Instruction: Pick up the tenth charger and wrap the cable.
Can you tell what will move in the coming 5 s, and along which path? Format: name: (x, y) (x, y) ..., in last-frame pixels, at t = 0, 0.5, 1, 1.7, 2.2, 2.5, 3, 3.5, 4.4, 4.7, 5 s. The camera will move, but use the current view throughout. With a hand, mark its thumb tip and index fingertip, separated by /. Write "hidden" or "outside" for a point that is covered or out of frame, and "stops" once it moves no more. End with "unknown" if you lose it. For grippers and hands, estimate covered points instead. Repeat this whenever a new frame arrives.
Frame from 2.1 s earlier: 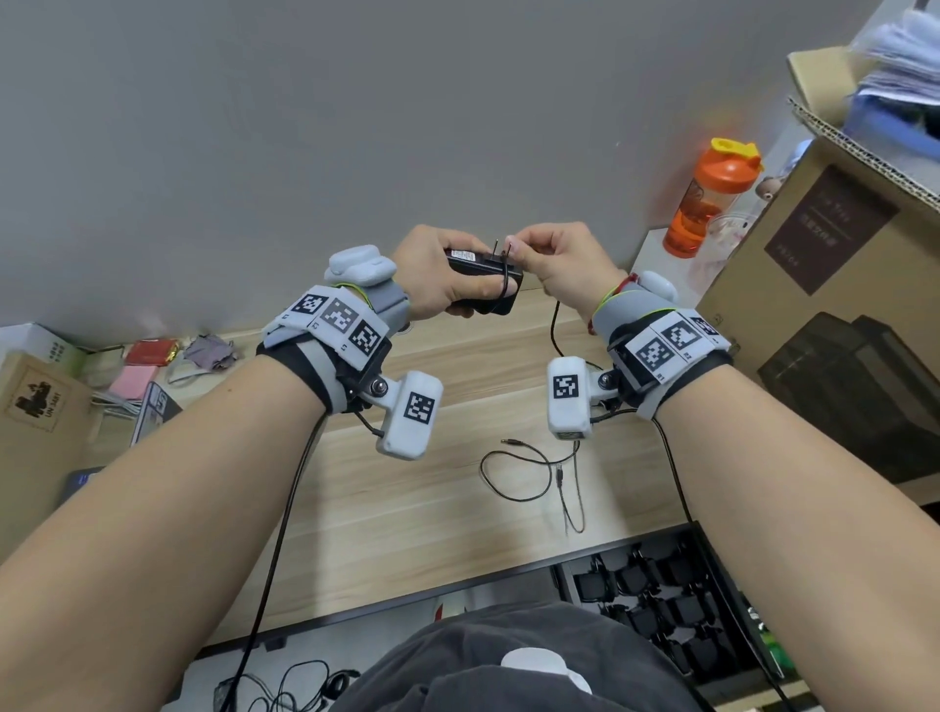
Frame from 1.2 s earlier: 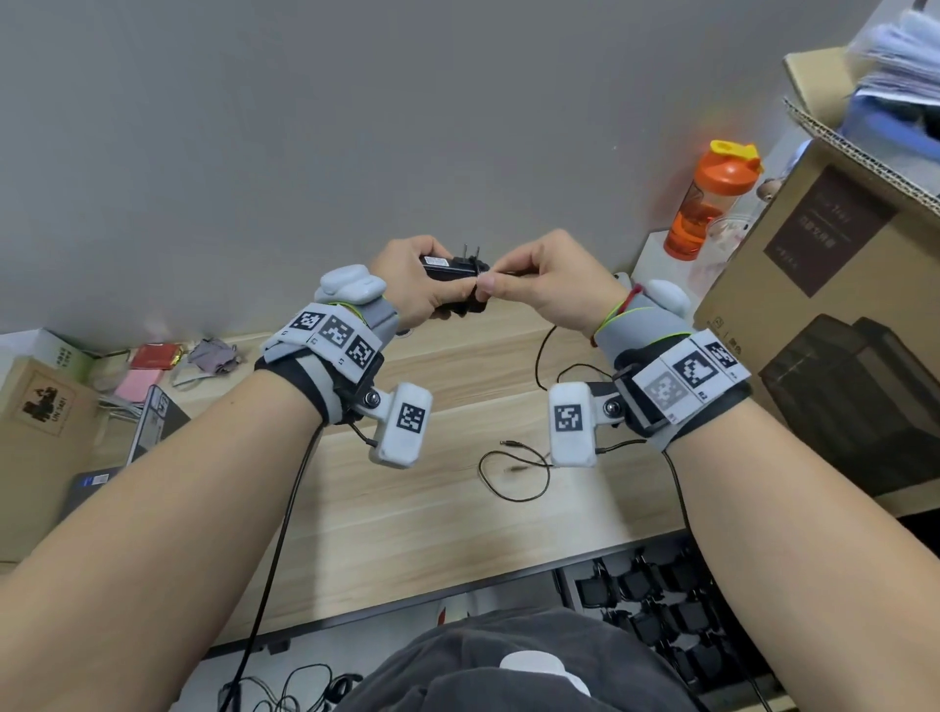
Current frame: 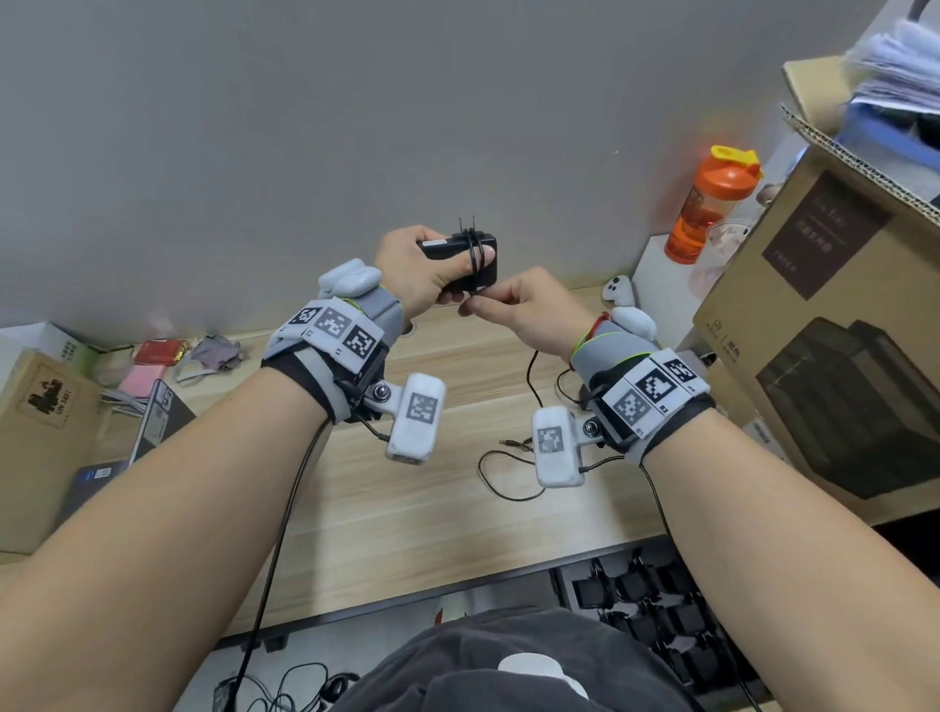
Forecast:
black charger with cable: (464, 261) (462, 295) (493, 292) (445, 272) (466, 313) (497, 299) (462, 228) (434, 264) (474, 271) (488, 268) (489, 269)
left hand: (489, 251)/(454, 253) (493, 294)/(453, 287) (513, 298)/(482, 282) (477, 268)/(434, 263) (500, 329)/(459, 306) (516, 310)/(482, 290) (486, 216)/(450, 226) (465, 255)/(419, 253) (467, 267)/(486, 264) (482, 267)/(501, 266) (483, 267)/(497, 262)
right hand: (465, 299)/(464, 315) (488, 254)/(487, 269) (501, 246)/(504, 263) (470, 306)/(469, 320) (484, 263)/(496, 279) (504, 248)/(511, 274) (487, 289)/(484, 329) (470, 287)/(465, 289) (482, 285)/(511, 258) (496, 274)/(520, 265) (498, 265)/(522, 266)

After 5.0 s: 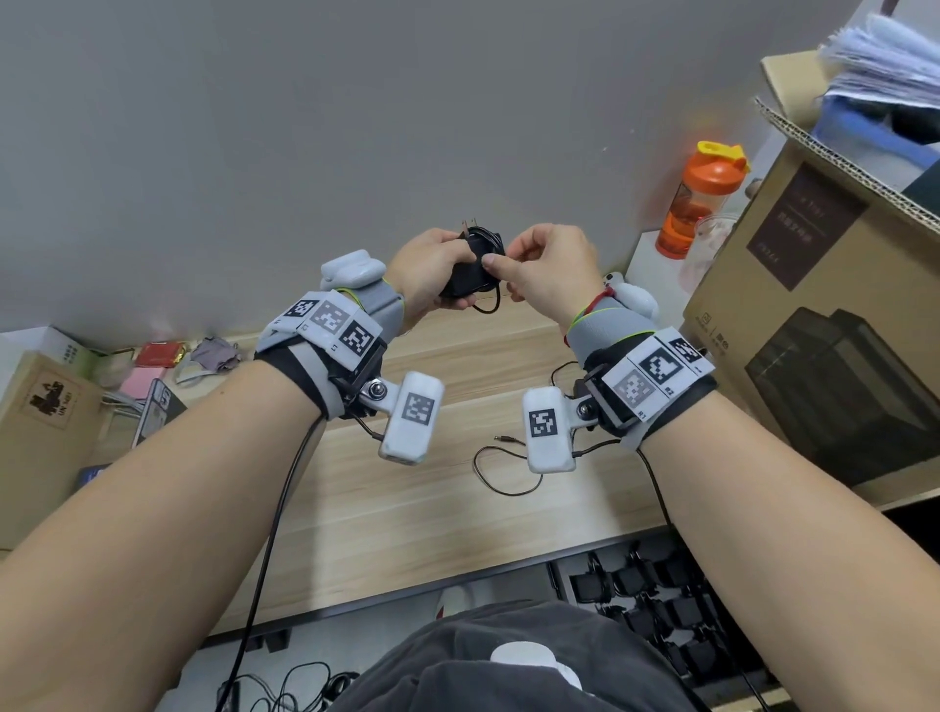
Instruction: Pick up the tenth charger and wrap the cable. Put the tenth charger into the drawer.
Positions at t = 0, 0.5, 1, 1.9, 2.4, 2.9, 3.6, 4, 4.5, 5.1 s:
black charger with cable: (473, 263) (462, 270) (464, 285) (490, 303) (498, 304) (551, 365) (640, 500) (645, 587) (608, 577) (579, 556)
left hand: (467, 261)/(481, 256) (469, 238)/(471, 266) (486, 212)/(471, 286) (526, 298)/(499, 303) (515, 270)/(487, 291) (558, 399)/(553, 363) (634, 529)/(623, 495) (635, 620)/(616, 589) (596, 607)/(584, 589) (583, 603)/(575, 593)
right hand: (482, 259)/(506, 260) (481, 253)/(484, 238) (488, 256)/(496, 259) (508, 244)/(519, 261) (525, 250)/(501, 287) (556, 361)/(555, 351) (644, 493)/(645, 478) (653, 591)/(670, 573) (614, 575)/(620, 572) (585, 555)/(600, 543)

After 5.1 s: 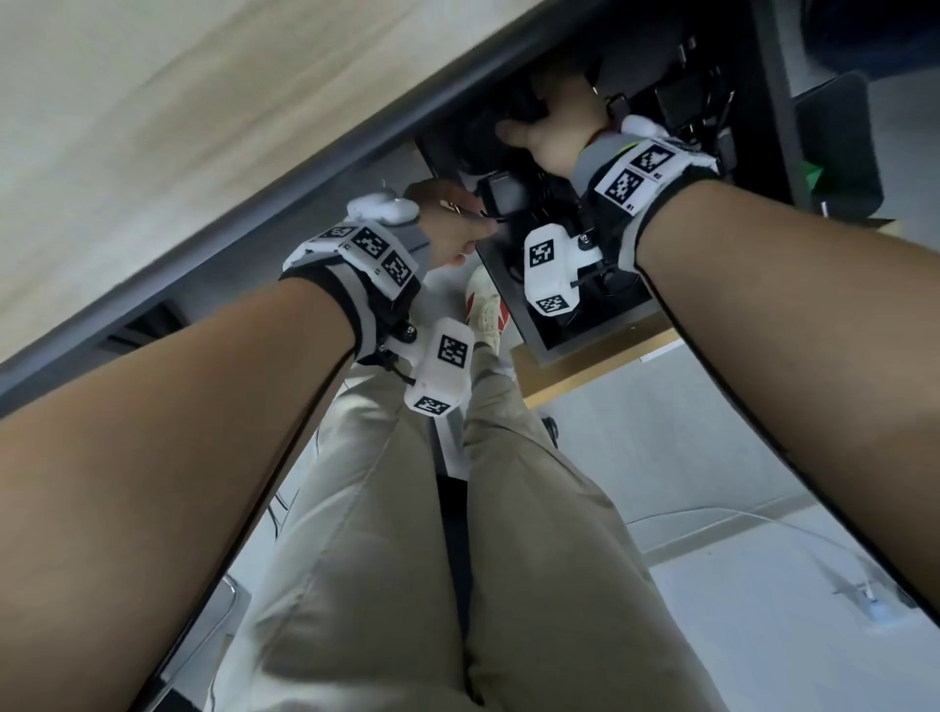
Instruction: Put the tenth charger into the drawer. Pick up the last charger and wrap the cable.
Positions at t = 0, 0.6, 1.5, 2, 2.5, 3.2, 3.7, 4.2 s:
left hand: (493, 220)/(478, 207) (496, 212)/(482, 205) outside outside outside unknown
right hand: (494, 125)/(526, 90) (496, 140)/(526, 126) outside outside outside unknown

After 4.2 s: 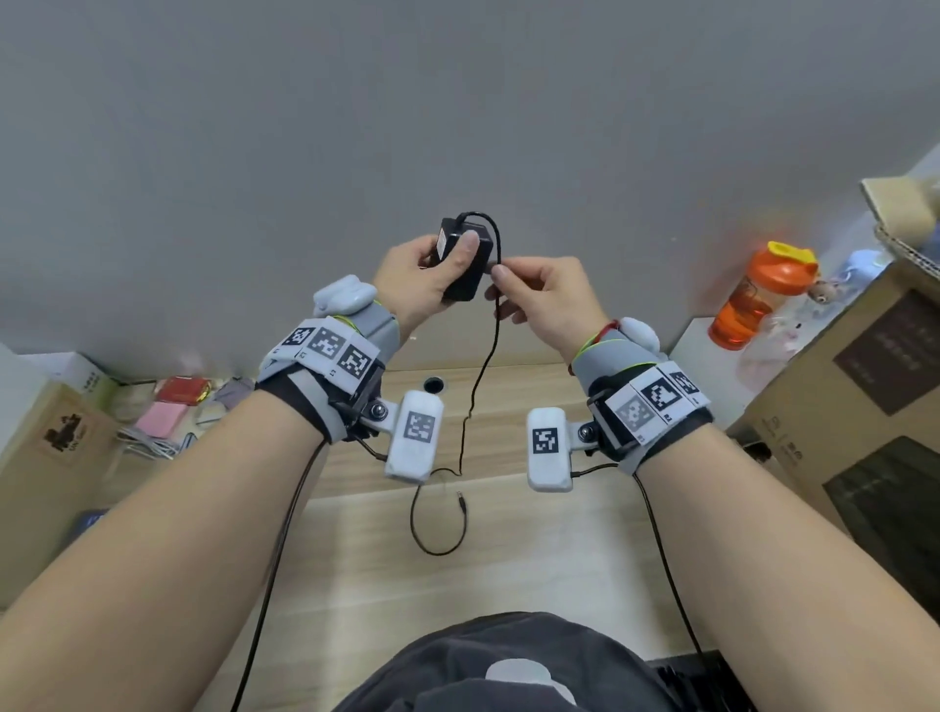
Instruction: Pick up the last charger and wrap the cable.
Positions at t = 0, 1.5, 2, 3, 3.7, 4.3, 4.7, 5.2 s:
black charger with cable: (464, 258) (449, 244) (432, 251) (457, 234) (470, 281) (445, 230) (445, 281) (472, 239)
left hand: (479, 231)/(470, 256) (446, 224)/(441, 235) (461, 234)/(442, 239) (483, 226)/(457, 226) (500, 295)/(469, 279) (472, 217)/(435, 221) (480, 289)/(442, 274) (495, 240)/(460, 231)
right hand: (497, 268)/(482, 272) (488, 262)/(487, 270) (486, 276)/(486, 290) (481, 261)/(475, 294) (496, 210)/(500, 239) (459, 274)/(451, 290) (482, 217)/(479, 235) (487, 247)/(482, 276)

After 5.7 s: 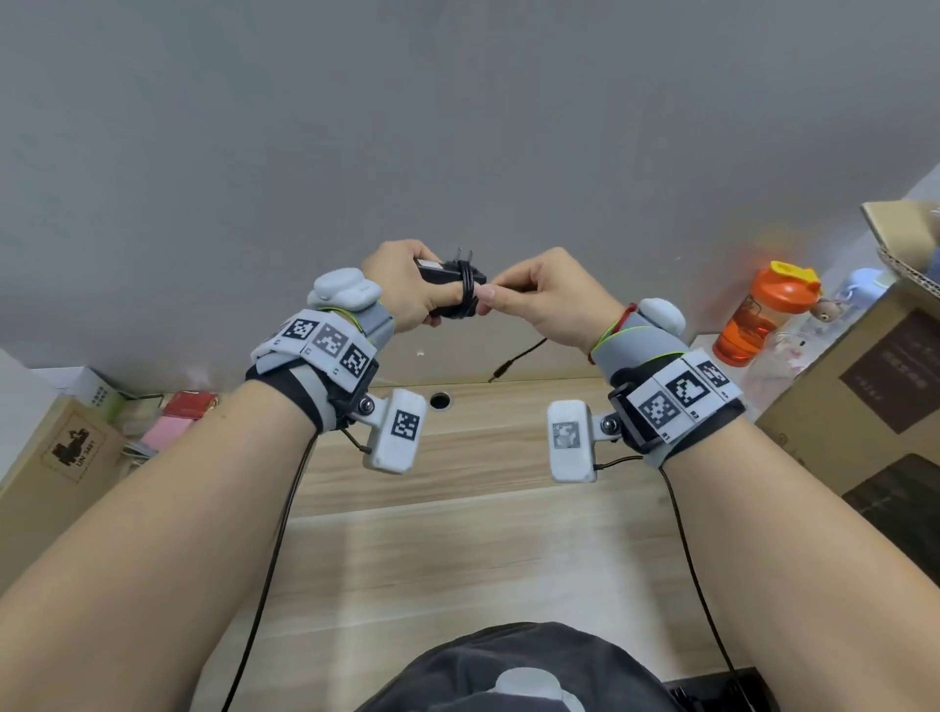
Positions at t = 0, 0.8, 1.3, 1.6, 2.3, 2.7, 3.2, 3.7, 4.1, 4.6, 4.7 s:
black charger with cable: (454, 288) (485, 265) (435, 276) (448, 294) (469, 296) (524, 357) (600, 448) (684, 505) (796, 672) outside outside
left hand: (481, 285)/(444, 277) (508, 258)/(472, 258) (462, 267)/(426, 266) (469, 298)/(445, 283) (459, 300)/(466, 289) (517, 364)/(521, 347) (599, 447)/(598, 447) (695, 477)/(686, 491) (813, 647)/(809, 667) outside outside
right hand: (475, 290)/(479, 310) (495, 273)/(494, 309) (463, 302)/(458, 319) (476, 285)/(474, 282) (477, 315)/(501, 293) (532, 365)/(549, 368) (604, 432)/(616, 423) (724, 504)/(726, 497) (870, 616)/(879, 627) (890, 683)/(904, 687) (886, 678)/(892, 682)

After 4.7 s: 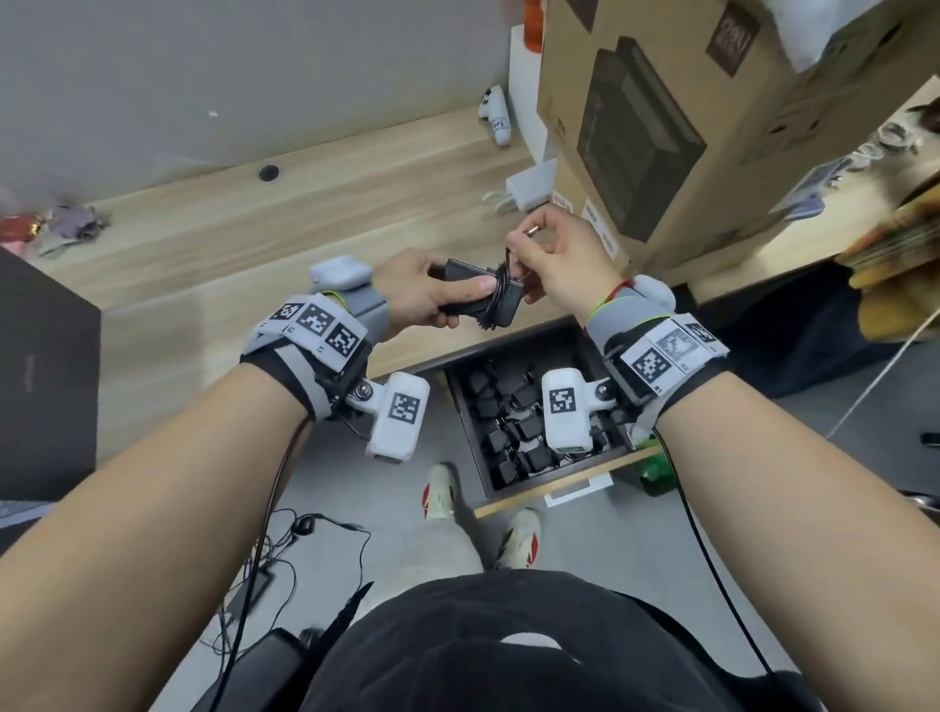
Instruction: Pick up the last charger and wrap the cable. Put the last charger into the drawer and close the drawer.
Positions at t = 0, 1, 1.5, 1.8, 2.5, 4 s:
black charger with cable: (483, 292) (514, 398) (531, 376) (516, 365) (514, 370) hidden
dark drawer with wooden front: (539, 420) (539, 420) (539, 420) (539, 420) (539, 420) (510, 357)
left hand: (490, 276)/(484, 286) (524, 416)/(509, 402) (511, 420)/(497, 416) (503, 416)/(493, 414) (510, 431)/(503, 432) (503, 409)/(480, 368)
right hand: (509, 234)/(519, 238) (523, 406)/(530, 395) (531, 376)/(546, 369) (520, 360)/(537, 352) (534, 400)/(541, 401) (540, 373)/(551, 342)

